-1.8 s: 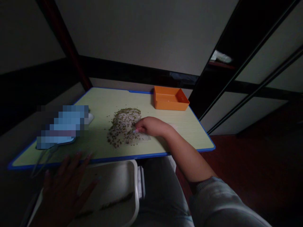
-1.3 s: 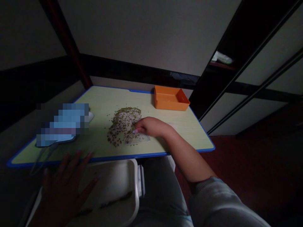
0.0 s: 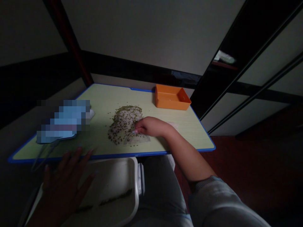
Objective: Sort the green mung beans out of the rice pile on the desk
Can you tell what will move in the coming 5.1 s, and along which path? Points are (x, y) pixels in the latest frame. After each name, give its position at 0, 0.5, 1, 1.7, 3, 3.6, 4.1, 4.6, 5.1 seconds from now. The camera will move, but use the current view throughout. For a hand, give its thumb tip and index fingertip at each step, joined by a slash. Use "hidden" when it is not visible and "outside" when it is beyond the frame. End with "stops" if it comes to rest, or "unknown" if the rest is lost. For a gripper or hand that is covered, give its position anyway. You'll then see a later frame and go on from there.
clear plastic protractor: (138, 137) (136, 138) (136, 139) (150, 144) (140, 144) (129, 147) (147, 130) (158, 125) (151, 133)
left hand: (89, 173)/(88, 153) (84, 174)/(87, 152) (85, 171)/(88, 150) (88, 169)/(90, 148) (92, 169)/(93, 149) (91, 169)/(93, 149) (89, 170)/(90, 149) (90, 173)/(89, 150) (89, 174)/(87, 151)
right hand: (135, 132)/(142, 135) (133, 134)/(140, 138) (133, 134)/(140, 139) (155, 140)/(162, 150) (146, 142)/(149, 150) (135, 144)/(139, 147) (154, 128)/(156, 137) (167, 123)/(163, 129) (159, 129)/(157, 133)

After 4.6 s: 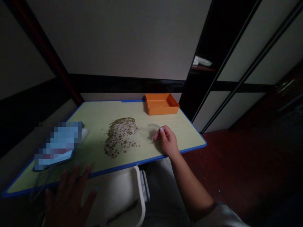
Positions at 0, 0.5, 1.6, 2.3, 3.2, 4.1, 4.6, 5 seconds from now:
clear plastic protractor: (151, 132) (147, 141) (144, 140) (142, 140) (142, 139) (142, 140) stops
right hand: (159, 128)/(157, 135) (153, 135)/(153, 140) (149, 137)/(152, 140) (146, 137)/(149, 139) (147, 136)/(149, 139) (145, 138)/(149, 140) stops

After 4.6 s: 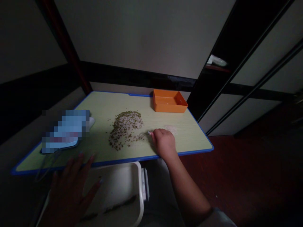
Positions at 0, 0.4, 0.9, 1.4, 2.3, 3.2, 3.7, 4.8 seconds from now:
clear plastic protractor: (146, 136) (145, 137) (145, 137) (143, 138) (143, 138) (140, 140) stops
right hand: (150, 133)/(154, 137) (149, 135)/(153, 139) (148, 135)/(152, 139) (145, 137)/(150, 140) (148, 138)/(149, 141) (145, 140)/(147, 143) (145, 140)/(147, 142) (144, 142)/(145, 144)

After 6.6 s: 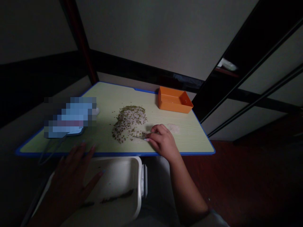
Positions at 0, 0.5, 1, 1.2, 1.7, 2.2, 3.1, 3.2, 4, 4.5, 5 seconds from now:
clear plastic protractor: (141, 136) (141, 137) (141, 137) (141, 137) (140, 138) (141, 138) (139, 140) (139, 140) (145, 142) (138, 142) (144, 138)
right hand: (146, 139)/(145, 138) (146, 139)/(145, 140) (147, 139)/(146, 140) (146, 140)/(145, 140) (146, 141)/(144, 141) (146, 141)/(144, 141) (144, 143)/(142, 141) (144, 143)/(142, 142) (152, 143)/(151, 150) (143, 141)/(145, 148) (149, 137)/(149, 143)

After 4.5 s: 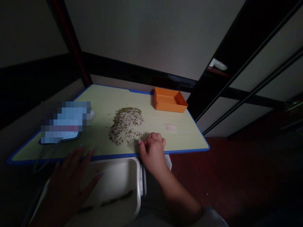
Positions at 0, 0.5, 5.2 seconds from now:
clear plastic protractor: (136, 143) (141, 139) (168, 125)
right hand: (141, 142)/(143, 148) (147, 138)/(147, 144) (170, 123)/(172, 125)

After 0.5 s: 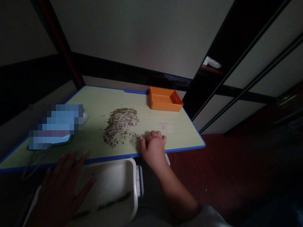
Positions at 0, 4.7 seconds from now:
clear plastic protractor: (137, 140) (164, 124)
right hand: (142, 138)/(143, 144) (166, 123)/(168, 125)

